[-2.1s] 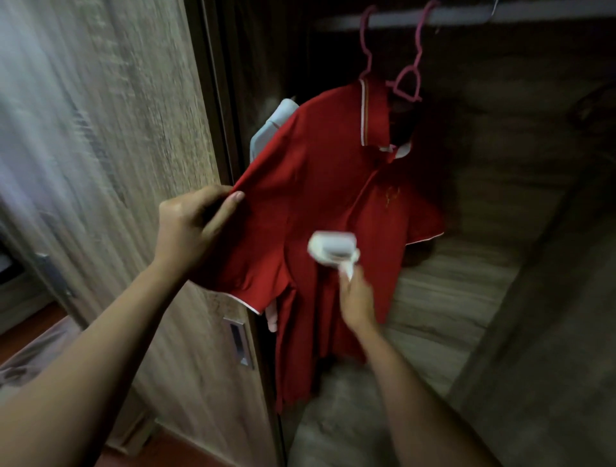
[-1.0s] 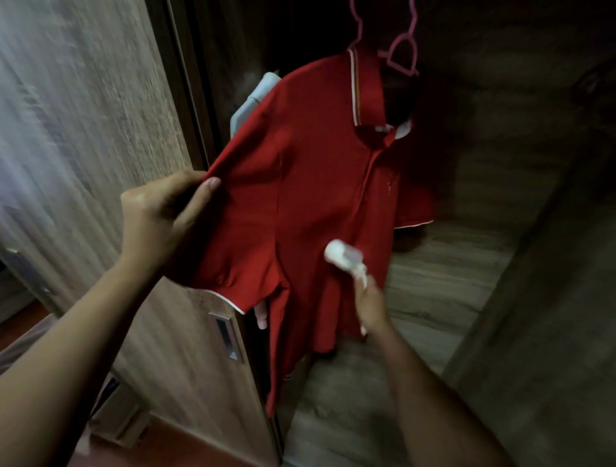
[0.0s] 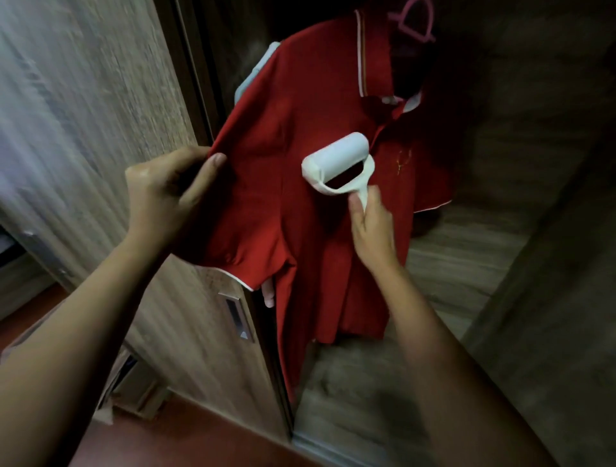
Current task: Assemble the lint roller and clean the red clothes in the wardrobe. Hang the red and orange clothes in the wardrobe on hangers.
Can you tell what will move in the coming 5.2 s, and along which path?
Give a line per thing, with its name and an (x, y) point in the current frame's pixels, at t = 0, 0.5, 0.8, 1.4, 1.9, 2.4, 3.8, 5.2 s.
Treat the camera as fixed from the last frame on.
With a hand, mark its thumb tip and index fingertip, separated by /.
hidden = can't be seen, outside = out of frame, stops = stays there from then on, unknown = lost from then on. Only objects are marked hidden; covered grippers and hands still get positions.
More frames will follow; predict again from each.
white lint roller: (340, 168) (318, 306) (358, 148) (325, 285) (381, 157) (316, 303) hidden hidden
red polo shirt with white trim: (325, 197) (327, 181) (322, 191) (326, 177) (326, 193) (329, 181) (375, 162) (375, 162)
left hand: (216, 152)/(218, 154) (218, 152)/(227, 153) (217, 155)/(218, 156) (217, 156)/(218, 158) (217, 157)/(219, 157) (216, 153)/(218, 153) outside unknown
right hand: (352, 197)/(355, 204) (324, 313)/(329, 314) (369, 180)/(371, 186) (331, 301)/(337, 300) (384, 190)/(385, 197) (322, 316)/(324, 318) unknown

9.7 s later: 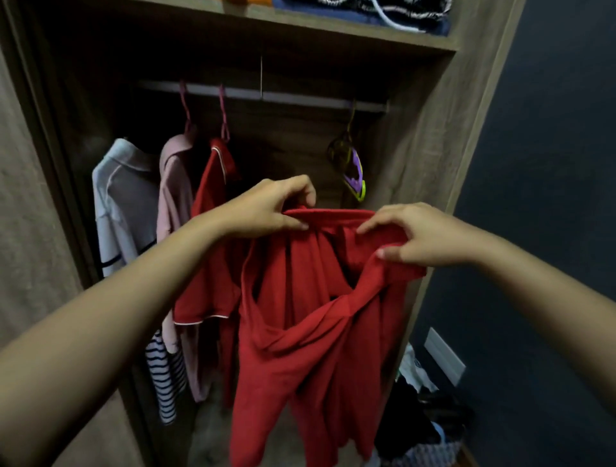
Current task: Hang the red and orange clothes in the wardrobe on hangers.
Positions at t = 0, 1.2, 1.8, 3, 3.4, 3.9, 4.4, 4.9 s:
red polo shirt with yellow and blue trim: (318, 327) (394, 301) (384, 291) (312, 305) (295, 331) (306, 358) (281, 350) (264, 342)
purple plastic hanger: (353, 170) (353, 170) (353, 137) (270, 266) (244, 238) (266, 238) (284, 266) (279, 230)
left hand: (304, 227)/(309, 208) (347, 161)/(349, 171) (350, 143)/(341, 145) (220, 288)/(233, 286) (260, 317)/(259, 298) (237, 346)/(233, 329) (219, 285)/(227, 274) (213, 249)/(194, 264)
right hand: (370, 240)/(353, 229) (396, 231)/(395, 221) (403, 224)/(399, 211) (313, 250)/(298, 227) (264, 216)/(288, 218) (284, 214)/(300, 223) (298, 246)/(321, 251) (309, 217)/(310, 214)

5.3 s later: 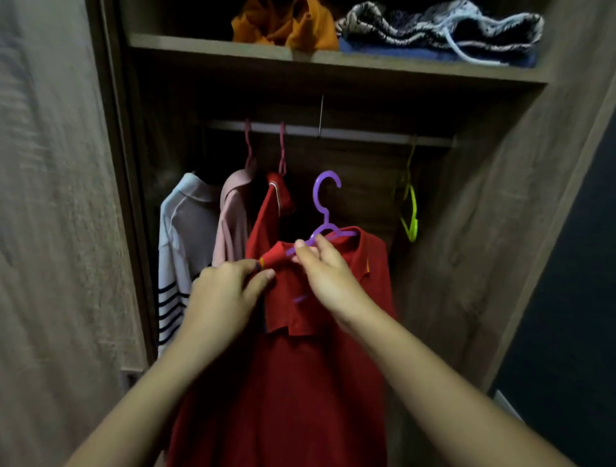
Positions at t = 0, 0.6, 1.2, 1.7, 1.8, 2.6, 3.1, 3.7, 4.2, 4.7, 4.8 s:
red polo shirt with white trim: (267, 220) (259, 271) (270, 255) (253, 246) stops
red polo shirt with yellow and blue trim: (294, 371) (329, 287) (320, 269) (318, 209) stops
purple plastic hanger: (324, 236) (344, 181) (344, 156) stops
orange T-shirt: (286, 25) (286, 25) (286, 25) (286, 25) (286, 25) outside (301, 263) (354, 380) (409, 370) (464, 341) (459, 347)
lime green plastic hanger: (410, 207) (410, 207) (410, 207) (410, 207) (410, 207) (410, 207) (410, 207) (410, 207) (410, 207) (403, 183) (402, 178)
left hand: (278, 264)/(269, 276) (274, 221)/(273, 212) (279, 218)/(279, 207) (247, 11)/(247, 13) outside outside (303, 144)/(306, 168) (304, 243)/(305, 253) (402, 216)/(388, 210) (395, 187)/(392, 188) (391, 191)/(389, 189)
right hand: (293, 244)/(307, 236) (326, 215)/(335, 186) (329, 187)/(328, 176) (335, 64)/(338, 65) (312, 2)/outside outside (407, 123)/(397, 151) (512, 306)/(504, 316) (483, 274)/(443, 249) (488, 254)/(456, 212) (487, 255)/(459, 213)

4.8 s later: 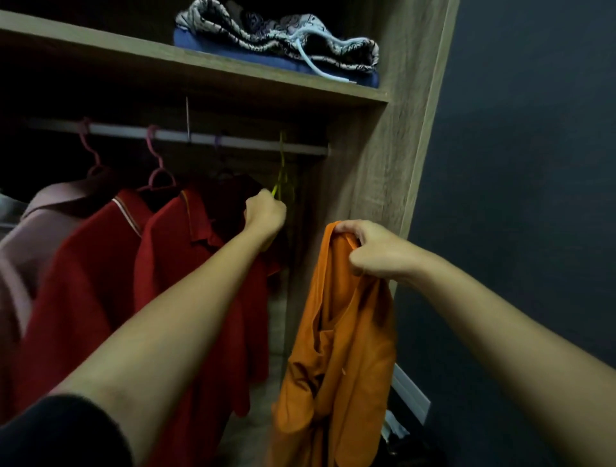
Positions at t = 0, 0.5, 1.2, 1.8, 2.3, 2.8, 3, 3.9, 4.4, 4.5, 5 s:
red polo shirt with yellow and blue trim: (197, 265) (197, 265) (197, 265) (197, 265) (197, 265) (197, 265) (197, 265) (197, 265) (197, 265) (197, 265) (211, 276)
orange T-shirt: (337, 356) (293, 367) (240, 399) (276, 390) (292, 384) (253, 434) (213, 443) (165, 430) (248, 390) (244, 377) (275, 297)
lime green plastic hanger: (279, 188) (171, 241) (198, 262) (191, 259) (236, 245) (272, 287) (252, 292) (192, 270) (277, 235) (281, 225) (273, 182)
left hand: (268, 202)/(268, 200) (62, 286)/(80, 277) (100, 290)/(112, 285) (245, 361)/(229, 316) (199, 360)/(204, 380) (119, 348)/(132, 335) (154, 318)/(165, 269) (97, 294)/(93, 304) (250, 278)/(238, 277) (263, 270)/(253, 264) (205, 214)/(207, 203)
right hand: (351, 263)/(327, 223) (327, 253)/(307, 233) (234, 237)/(245, 213) (230, 223)/(243, 209) (282, 213)/(285, 201) (312, 273)/(311, 275) (302, 276)/(299, 283) (305, 277)/(314, 257) (244, 252)/(258, 244) (249, 247)/(273, 233) (259, 205)/(272, 180)

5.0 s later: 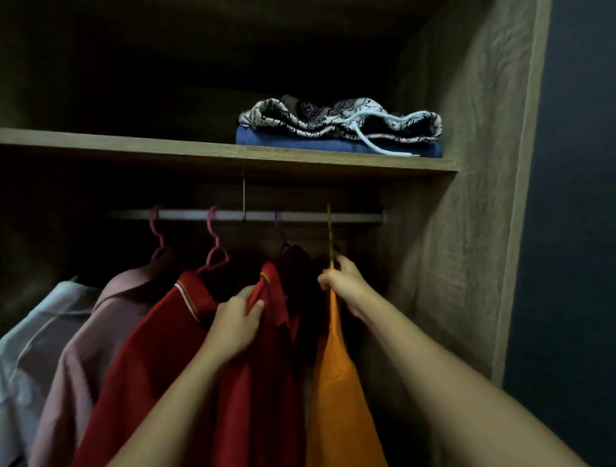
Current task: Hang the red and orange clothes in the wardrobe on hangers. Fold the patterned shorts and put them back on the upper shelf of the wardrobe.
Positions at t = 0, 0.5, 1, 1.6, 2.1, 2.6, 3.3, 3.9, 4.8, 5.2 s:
red polo shirt with yellow and blue trim: (265, 371) (262, 347) (245, 338) stops
orange T-shirt: (339, 404) (326, 383) (317, 357) (317, 357) (317, 357) (317, 357) (317, 357) (317, 357) (317, 357) hidden
black and white patterned shorts: (341, 119) (341, 119) (336, 117) (300, 100) (317, 462) outside outside outside outside outside
left hand: (260, 299)/(262, 284) (262, 275)/(248, 279) (273, 137)/(283, 94) (178, 30)/(206, 51) (94, 210)/(148, 230) outside/(143, 387) (286, 350)/(279, 357) (270, 362)/(298, 336) outside outside/(284, 444)
right hand: (317, 286)/(328, 255) (325, 266)/(333, 249) (392, 140)/(390, 105) (457, 163)/(448, 95) (550, 263)/(488, 239) outside/(443, 433) (334, 338)/(329, 340) (319, 336)/(305, 335) (307, 349)/(321, 290) (332, 300)/(345, 256)

